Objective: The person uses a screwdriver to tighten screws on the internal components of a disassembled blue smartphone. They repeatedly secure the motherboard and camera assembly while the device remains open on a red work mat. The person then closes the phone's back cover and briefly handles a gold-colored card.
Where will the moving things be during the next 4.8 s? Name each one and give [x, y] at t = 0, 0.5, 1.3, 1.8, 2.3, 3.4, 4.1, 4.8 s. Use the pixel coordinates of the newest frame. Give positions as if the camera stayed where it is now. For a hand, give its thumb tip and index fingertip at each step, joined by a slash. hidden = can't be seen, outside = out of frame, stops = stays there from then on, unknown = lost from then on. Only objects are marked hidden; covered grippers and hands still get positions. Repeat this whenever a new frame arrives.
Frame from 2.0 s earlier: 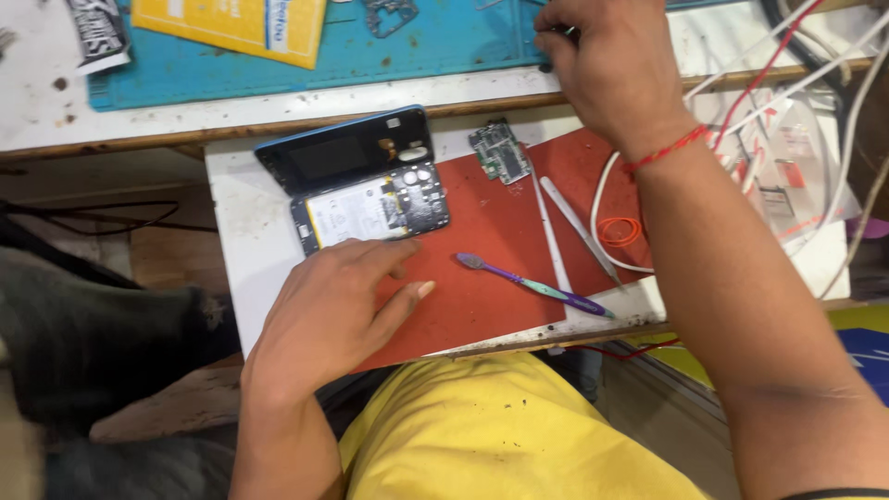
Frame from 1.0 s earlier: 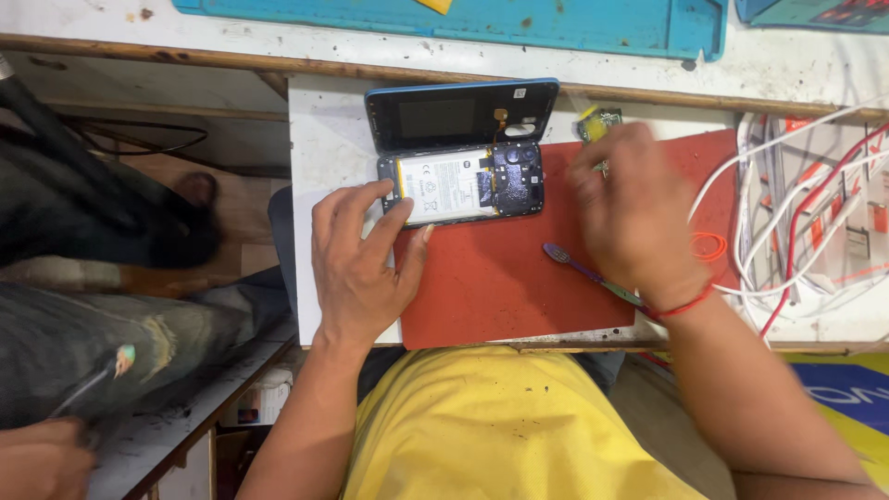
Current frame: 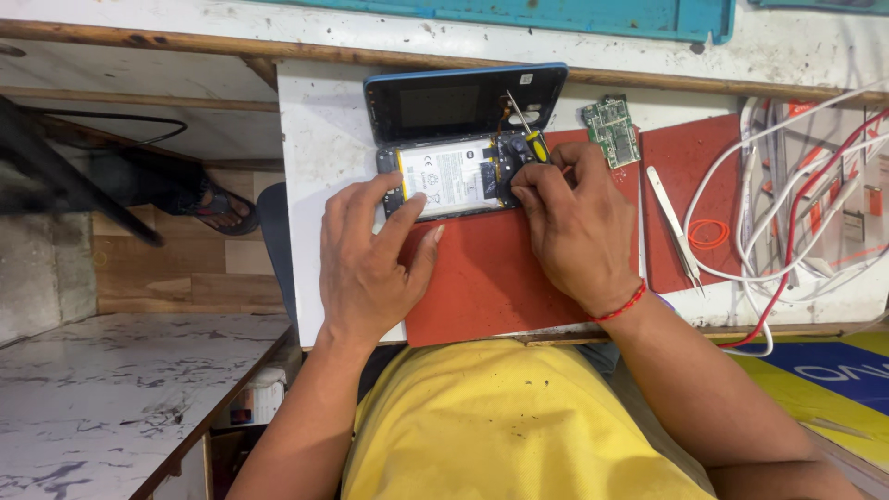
yellow and black screwdriver: [539, 147] [558, 165] [544, 189] [588, 175] [679, 222] [614, 214] [614, 214] [611, 222]
left hand: [437, 233]/[423, 200] [438, 233]/[424, 201] [437, 231]/[421, 200] [435, 231]/[420, 200] [454, 231]/[440, 207] [516, 225]/[520, 196] [518, 225]/[520, 196] [513, 224]/[514, 217]
right hand: [520, 191]/[526, 182] [539, 202]/[546, 194] [540, 211]/[533, 201] [563, 214]/[566, 169] [637, 216]/[650, 184] [587, 213]/[668, 216] [590, 210]/[667, 217] [583, 222]/[665, 215]

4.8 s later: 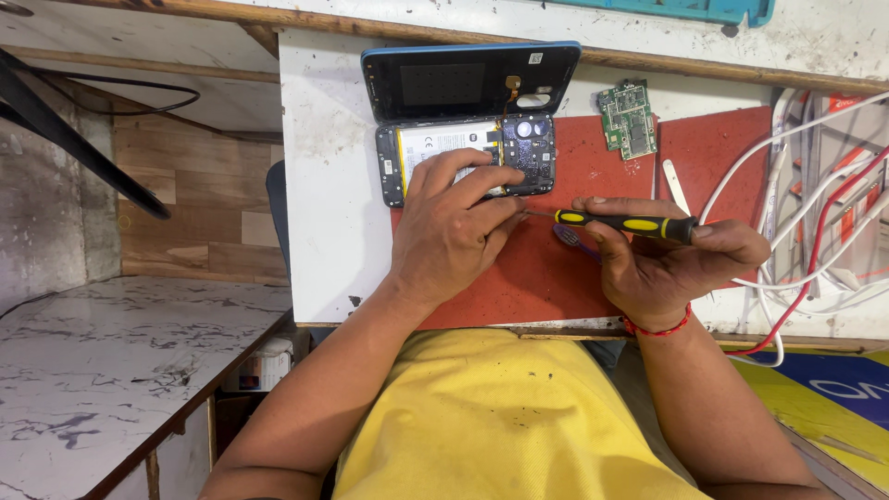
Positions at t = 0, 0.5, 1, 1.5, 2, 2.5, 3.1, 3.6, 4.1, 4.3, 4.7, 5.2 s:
yellow and black screwdriver: [620, 222] [620, 225] [630, 214] [626, 208] [614, 211] [582, 191] [484, 193] [520, 179] [544, 200] [585, 185] [720, 221] [777, 227]
disassembled smartphone body: [465, 153] [464, 154] [465, 154] [464, 154] [463, 153] [464, 153] [457, 160] [460, 158] [462, 162] [464, 153] [491, 163] [485, 188]
blue phone back cover: [469, 82] [469, 82] [469, 82] [469, 82] [469, 82] [469, 82] [469, 82] [469, 82] [469, 82] [469, 82] [493, 77] [474, 144]
left hand: [515, 218]/[517, 211] [518, 220]/[514, 216] [519, 219]/[516, 198] [519, 219]/[515, 197] [516, 218]/[513, 196] [515, 220]/[511, 198] [471, 251]/[457, 232] [473, 249]/[466, 229] [474, 251]/[467, 234] [475, 251]/[468, 228] [429, 108]/[437, 33] [407, 173]/[428, 156]
right hand: [590, 220]/[679, 218] [591, 217]/[682, 230] [603, 211]/[687, 213] [604, 205]/[689, 214] [595, 207]/[675, 217] [552, 189]/[632, 179] [561, 219]/[570, 194] [564, 202]/[582, 169] [567, 196]/[584, 154] [590, 187]/[608, 134] [706, 224]/[720, 208] [571, 213]/[587, 158]

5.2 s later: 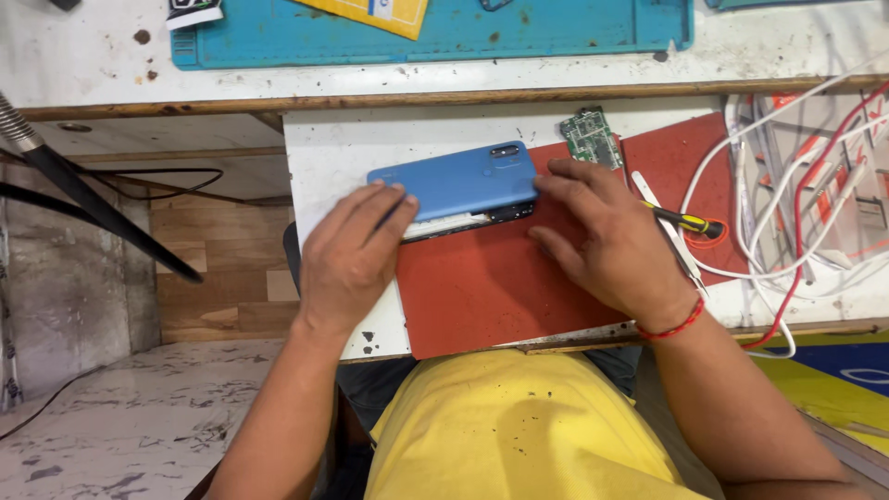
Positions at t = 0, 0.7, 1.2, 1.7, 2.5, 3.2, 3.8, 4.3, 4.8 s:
disassembled smartphone body: [461, 218] [450, 201] [450, 200] [464, 197] [463, 197] [492, 313] [492, 296] [493, 291] [511, 296]
blue phone back cover: [453, 182] [451, 192] [455, 197] [471, 194] [469, 193] [480, 258] [476, 256] [472, 267] [494, 276]
phone screen panel with gold label: hidden hidden hidden hidden hidden [500, 324] [514, 331] [521, 329] [540, 333]
left hand: [396, 214]/[410, 198] [409, 244]/[406, 229] [404, 263]/[394, 208] [459, 248]/[459, 170] [453, 246]/[463, 164] [450, 286]/[543, 290] [465, 290]/[512, 288] [488, 353]/[509, 339] [520, 369]/[518, 363]
right hand: [543, 230]/[545, 181] [536, 223]/[524, 204] [524, 233]/[523, 195] [515, 229]/[494, 165] [517, 234]/[490, 185] [522, 258]/[514, 229] [536, 299]/[539, 265] [535, 328]/[538, 281] [565, 272]/[543, 262]

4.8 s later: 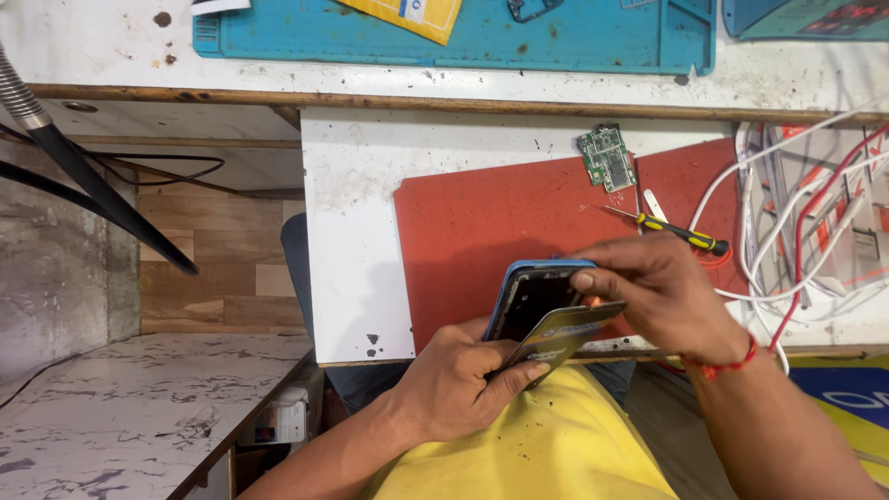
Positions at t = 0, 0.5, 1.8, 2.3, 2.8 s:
disassembled smartphone body: [531, 301] [543, 319] [514, 294] stops
blue phone back cover: [508, 281] [527, 311] [490, 271] [490, 285] [486, 279]
phone screen panel with gold label: [558, 339] [571, 347] [532, 337] stops
left hand: [539, 373]/[534, 367] [556, 378]/[534, 380] [483, 356]/[484, 347] [476, 358]/[469, 372] [465, 382]/[469, 369]
right hand: [583, 280]/[560, 269] [579, 304]/[545, 271] [561, 314]/[536, 294] [557, 330]/[535, 306] [556, 329]/[533, 310]

